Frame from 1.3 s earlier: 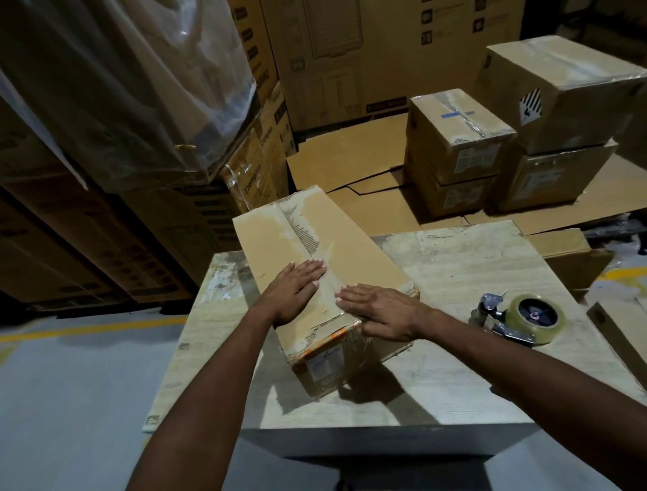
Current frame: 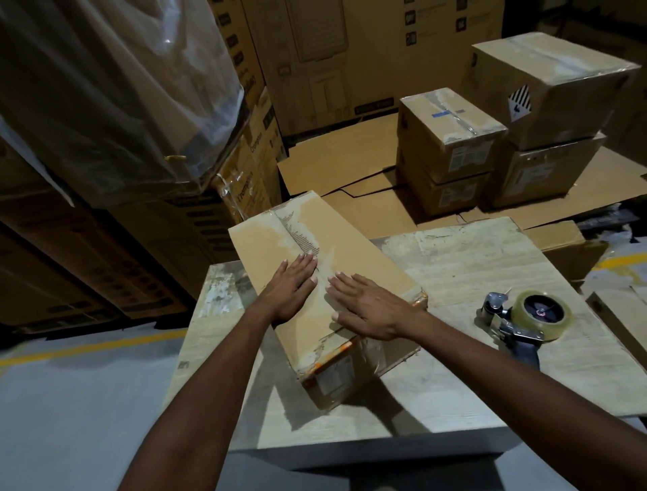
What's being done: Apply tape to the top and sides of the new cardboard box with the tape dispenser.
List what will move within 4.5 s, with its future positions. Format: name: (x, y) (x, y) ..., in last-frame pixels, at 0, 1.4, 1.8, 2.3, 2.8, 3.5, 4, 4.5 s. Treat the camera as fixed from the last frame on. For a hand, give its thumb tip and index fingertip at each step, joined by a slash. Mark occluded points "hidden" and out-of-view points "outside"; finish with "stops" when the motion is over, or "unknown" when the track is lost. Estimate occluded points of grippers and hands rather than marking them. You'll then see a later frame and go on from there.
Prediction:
left hand: (313, 277)/(314, 256) (304, 245)/(296, 228) (294, 224)/(283, 211) (288, 222)/(282, 209) (278, 212)/(274, 200) (272, 209)/(271, 207) (270, 206)/(273, 209) (275, 204)/(273, 210)
right hand: (335, 310)/(327, 280) (317, 247)/(337, 224) (312, 254)/(333, 224) (298, 234)/(324, 208) (301, 227)/(322, 209) (288, 216)/(317, 195) (279, 205)/(316, 187) (279, 221)/(309, 195)

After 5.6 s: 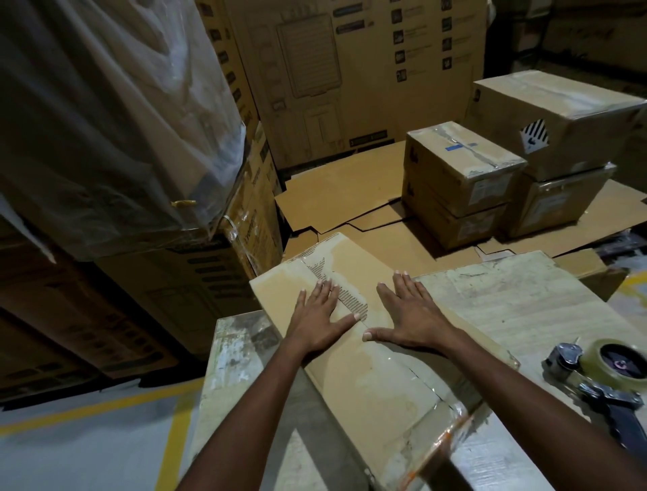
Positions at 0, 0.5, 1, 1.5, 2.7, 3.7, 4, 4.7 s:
long brown cardboard box: (374, 349) (369, 354) (378, 354) (402, 356) (432, 340) (457, 322) (456, 326) (435, 334)
handheld tape dispenser: (602, 385) (602, 385) (602, 385) (602, 385) (578, 378) (619, 369) (625, 313) (563, 283)
left hand: (357, 313)/(336, 281) (357, 312)/(336, 283) (396, 350)/(380, 320) (440, 403)/(423, 367) (562, 391)/(481, 342) (549, 415)/(501, 347) (544, 394)/(504, 349) (556, 357)/(497, 330)
right hand: (364, 332)/(381, 279) (423, 391)/(421, 307) (452, 361)/(453, 308) (507, 365)/(499, 342) outside/(620, 432) outside outside outside/(626, 354)

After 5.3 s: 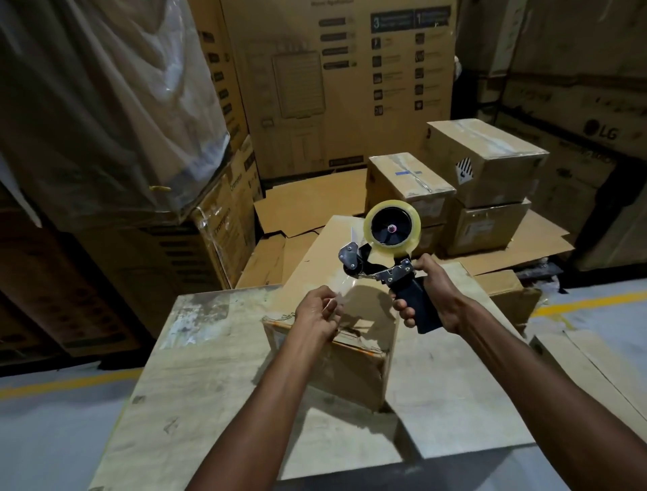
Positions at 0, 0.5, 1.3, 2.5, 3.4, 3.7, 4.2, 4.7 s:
long brown cardboard box: (334, 304) (334, 304) (334, 304) (334, 304) (351, 302) (351, 299) (356, 301) (359, 301)
handheld tape dispenser: (389, 258) (378, 260) (328, 295) (313, 304) (326, 311) (368, 323) (376, 326) (418, 340)
left hand: (340, 297)/(334, 299) (337, 299)/(343, 303) (263, 299)/(256, 311) (250, 323)/(258, 308) (271, 349)/(274, 309) (276, 347)/(275, 308) (302, 322)/(289, 309) (319, 332)/(289, 309)
right hand: (408, 265)/(395, 299) (401, 268)/(387, 303) (354, 297)/(351, 336) (338, 307)/(341, 344) (345, 317)/(353, 346) (391, 330)/(394, 360) (389, 329)/(393, 358) (430, 343)/(430, 377)

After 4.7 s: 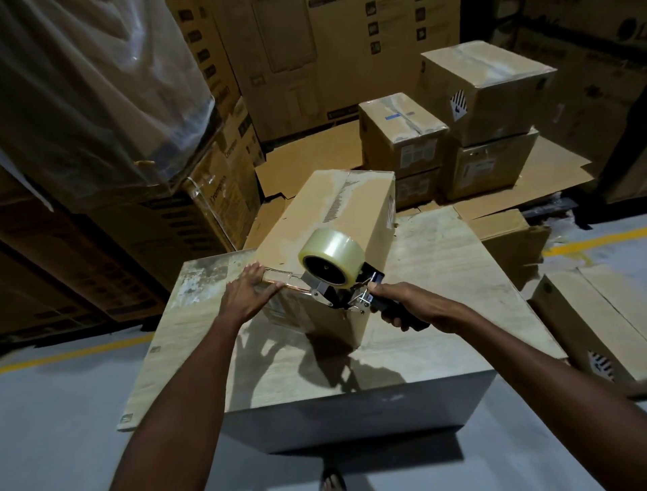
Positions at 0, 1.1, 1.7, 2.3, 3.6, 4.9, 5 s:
long brown cardboard box: (326, 251) (338, 234) (338, 231) (333, 229) stops
handheld tape dispenser: (346, 278) (411, 285) (439, 287) (435, 298) stops
left hand: (281, 281)/(262, 264) (311, 267)/(276, 263) (310, 269)/(272, 271) (309, 270)/(275, 262) (337, 263)/(342, 246) stops
right hand: (368, 282)/(375, 313) (428, 294)/(407, 324) (444, 293)/(422, 301) (451, 314)/(439, 324) (368, 256)/(375, 272) (368, 273)/(371, 264) (370, 276)/(373, 263)

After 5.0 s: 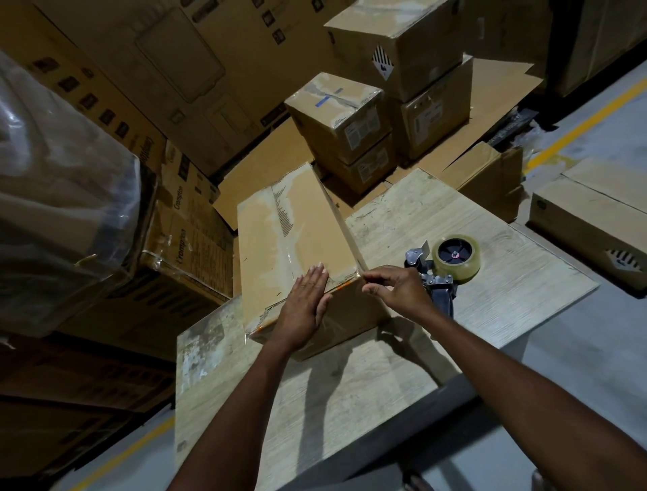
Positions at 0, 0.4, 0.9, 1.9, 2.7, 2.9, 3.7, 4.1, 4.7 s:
long brown cardboard box: (301, 258) (300, 259) (298, 261) (292, 265) (287, 267) (287, 269) (279, 275) stops
left hand: (328, 294)/(324, 269) (328, 295)/(325, 269) (328, 296)/(323, 269) (299, 312)/(296, 288) (319, 302)/(318, 283) (297, 313)/(295, 294) (246, 336)/(237, 330) (246, 338)/(239, 333) (262, 336)/(252, 323)
right hand: (365, 289)/(363, 273) (355, 277)/(359, 267) (361, 286)/(360, 266) (348, 293)/(331, 284) (352, 294)/(328, 285) (345, 293)/(329, 287) (323, 300)/(320, 291) (332, 299)/(322, 290) (338, 304)/(321, 293)

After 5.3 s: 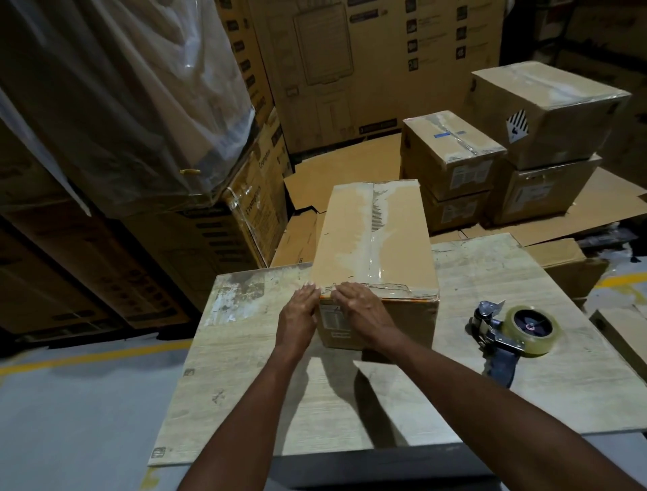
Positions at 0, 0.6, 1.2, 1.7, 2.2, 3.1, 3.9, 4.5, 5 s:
long brown cardboard box: (374, 263) (375, 265) (376, 265) (376, 266) (355, 271) (336, 272) (331, 266) (326, 265) (330, 282)
left hand: (307, 315)/(317, 286) (307, 319)/(316, 292) (308, 318)/(316, 292) (327, 308)/(319, 290) (368, 323)/(347, 287) (291, 327)/(281, 299) (308, 312)/(303, 289) (283, 301)/(282, 268) (326, 314)/(322, 273)
right hand: (344, 318)/(338, 297) (408, 326)/(393, 302) (442, 315)/(429, 300) (447, 289)/(430, 278) (424, 303)/(401, 289) (394, 292)/(387, 260) (412, 252)/(411, 226) (416, 276)/(415, 246) (416, 319)/(411, 284)

